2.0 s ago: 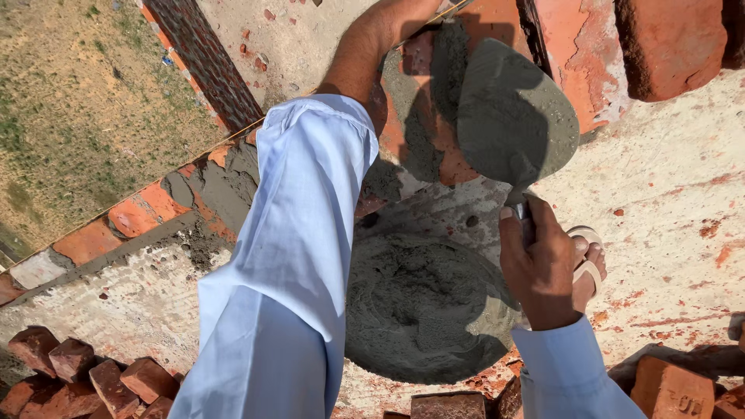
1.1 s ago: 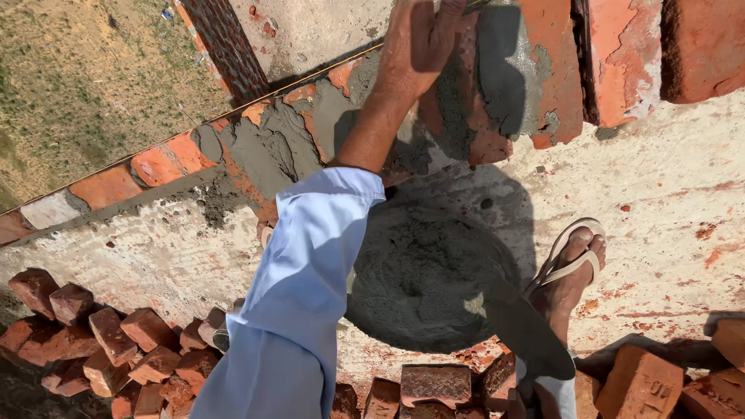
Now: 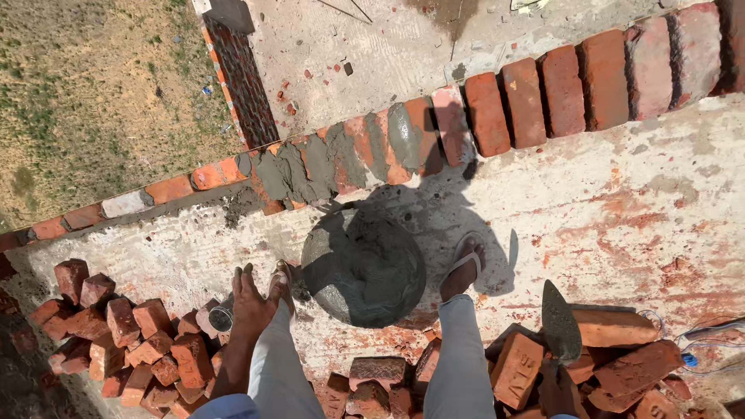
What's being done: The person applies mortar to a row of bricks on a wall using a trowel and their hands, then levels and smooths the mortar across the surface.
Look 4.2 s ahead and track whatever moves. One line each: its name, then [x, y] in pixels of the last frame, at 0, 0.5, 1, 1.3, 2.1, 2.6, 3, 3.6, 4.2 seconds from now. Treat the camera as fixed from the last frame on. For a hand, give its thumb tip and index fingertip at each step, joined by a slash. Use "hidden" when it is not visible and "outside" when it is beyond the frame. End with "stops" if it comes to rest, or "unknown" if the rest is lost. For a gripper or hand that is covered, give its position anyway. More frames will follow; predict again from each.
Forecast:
steel masonry trowel: [561, 332] [445, 373] outside [284, 349] [263, 296] [334, 327] [356, 330] [327, 318] [323, 329]
left hand: [280, 284]/[247, 265] outside outside outside outside outside outside outside outside
right hand: [538, 350]/[538, 356] [465, 391]/[475, 392] outside [297, 358]/[297, 343] [282, 301]/[283, 295] [351, 345]/[356, 351] [367, 340]/[368, 329] [342, 331]/[344, 319] [339, 337]/[345, 340]

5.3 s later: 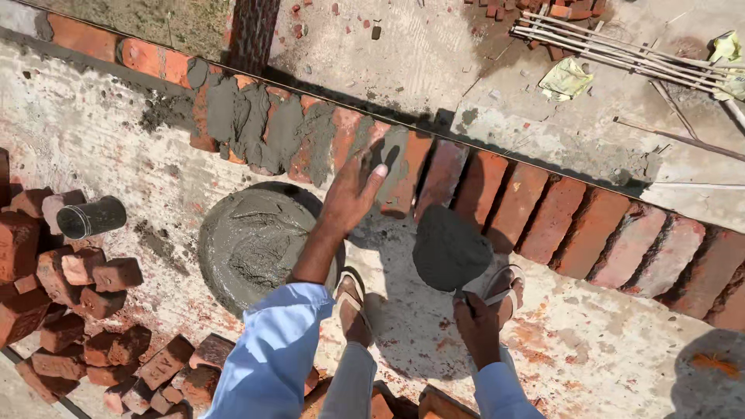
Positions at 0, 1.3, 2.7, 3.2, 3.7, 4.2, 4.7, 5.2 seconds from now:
steel masonry trowel: [452, 256] [444, 181] [476, 202] [444, 178] [446, 184] [442, 190] [444, 215] [478, 262]
left hand: [380, 169]/[361, 151] [484, 131]/[447, 146] [479, 130]/[446, 139] [481, 131]/[448, 137] [478, 130]/[451, 133] [474, 127]/[447, 130] [469, 124]/[436, 137] [430, 98]/[419, 83]
right hand: [458, 300]/[455, 300] [431, 213]/[430, 216] [461, 241]/[454, 238] [429, 209]/[428, 218] [431, 215]/[429, 223] [441, 220]/[443, 226] [458, 245]/[462, 251] [486, 294]/[481, 300]

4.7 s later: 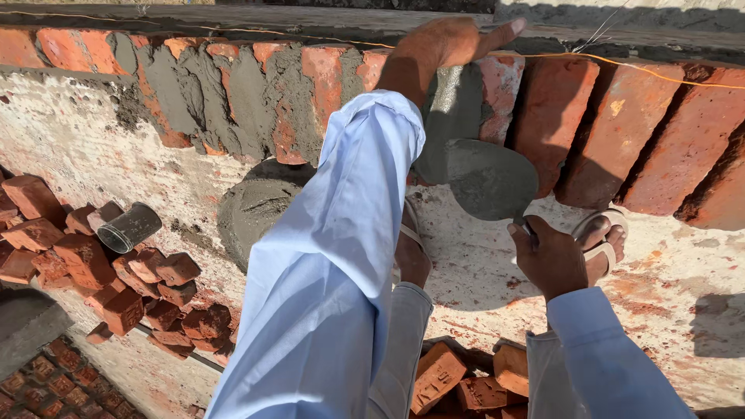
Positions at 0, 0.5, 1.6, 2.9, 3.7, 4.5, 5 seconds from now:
steel masonry trowel: [494, 186] [553, 254] [288, 207] [537, 206] [520, 123] [533, 144] [517, 147]
left hand: [518, 32]/[468, 61] [422, 18]/outside [227, 352]/[235, 349] [273, 280]/[258, 263] outside/[527, 6] outside/[494, 19] outside
right hand: [517, 234]/[527, 236] [565, 309]/[559, 309] [308, 221]/[311, 206] [528, 297]/[519, 284] [474, 198]/[483, 193] [472, 213]/[477, 213] [469, 227]/[474, 219]

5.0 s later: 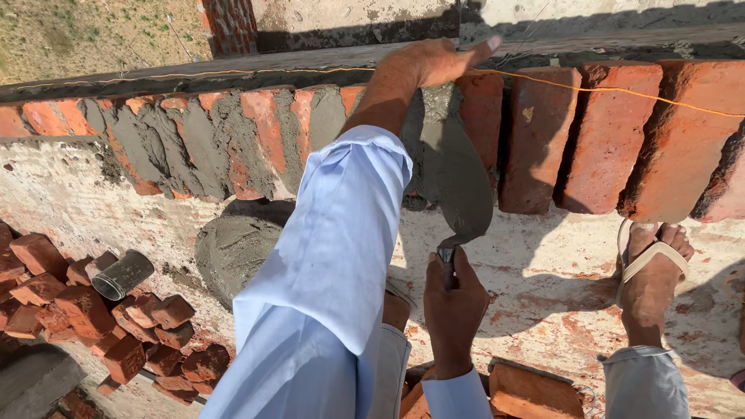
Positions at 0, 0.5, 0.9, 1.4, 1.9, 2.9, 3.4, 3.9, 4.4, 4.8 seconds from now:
steel masonry trowel: [463, 192] [449, 187] [453, 181] [488, 170] [445, 224] [459, 227] [462, 253] [435, 166] [442, 157] [519, 161]
left hand: [493, 50]/[457, 67] [489, 66]/[456, 91] [484, 67]/[451, 77] [481, 58]/[448, 63] [474, 62]/[459, 58] [474, 68]/[460, 58] [469, 79]/[442, 78] [455, 84]/[453, 66] [435, 39]/[450, 35] [520, 48]/[479, 82]
right hand: [432, 261]/[438, 254] [422, 241]/[428, 239] [425, 241]/[434, 235] [487, 238]/[510, 214] [429, 285]/[441, 275] [436, 290]/[438, 276] [447, 299]/[440, 292] [417, 212]/[410, 218] [442, 226]/[430, 216] [483, 229]/[487, 222]

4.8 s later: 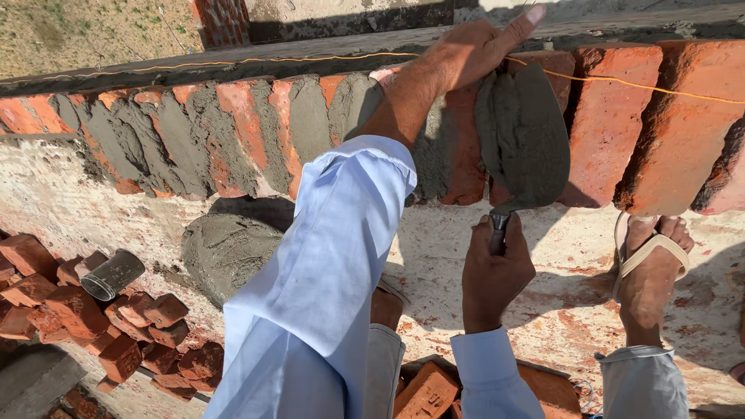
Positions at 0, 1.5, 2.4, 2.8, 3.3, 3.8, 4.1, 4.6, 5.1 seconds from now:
steel masonry trowel: [524, 149] [219, 266] [271, 305] [290, 308] [497, 225] [584, 66] [580, 53] [563, 129] [675, 123]
left hand: [520, 27]/[477, 65] [217, 384]/[225, 373] [207, 408]/[225, 393] [204, 406]/[221, 388] [293, 315]/[288, 283] outside outside outside outside
right hand: [488, 221]/[492, 214] [245, 287]/[249, 268] [289, 317]/[299, 296] [319, 328]/[322, 310] [509, 323]/[509, 299] [547, 171]/[549, 175] [557, 152]/[561, 151] [560, 219]/[558, 199] [660, 233]/[641, 214]

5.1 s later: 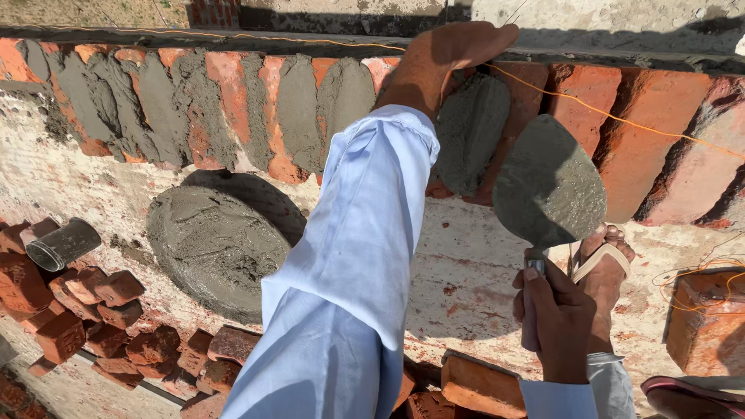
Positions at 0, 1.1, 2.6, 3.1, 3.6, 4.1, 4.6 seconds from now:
steel masonry trowel: [547, 198] [502, 168] [502, 177] [486, 188] [519, 286] [233, 261] [225, 246]
left hand: [507, 33]/[488, 52] [500, 43]/[476, 62] [499, 38]/[487, 46] [487, 54]/[482, 48] [366, 91]/[357, 58] [178, 392]/[186, 380] [135, 407]/[155, 396]
right hand: [531, 269]/[524, 255] [477, 234]/[476, 229] [503, 238]/[509, 231] [516, 236]/[526, 228] [540, 348]/[537, 340] [253, 317]/[263, 297] [242, 272]/[251, 271]

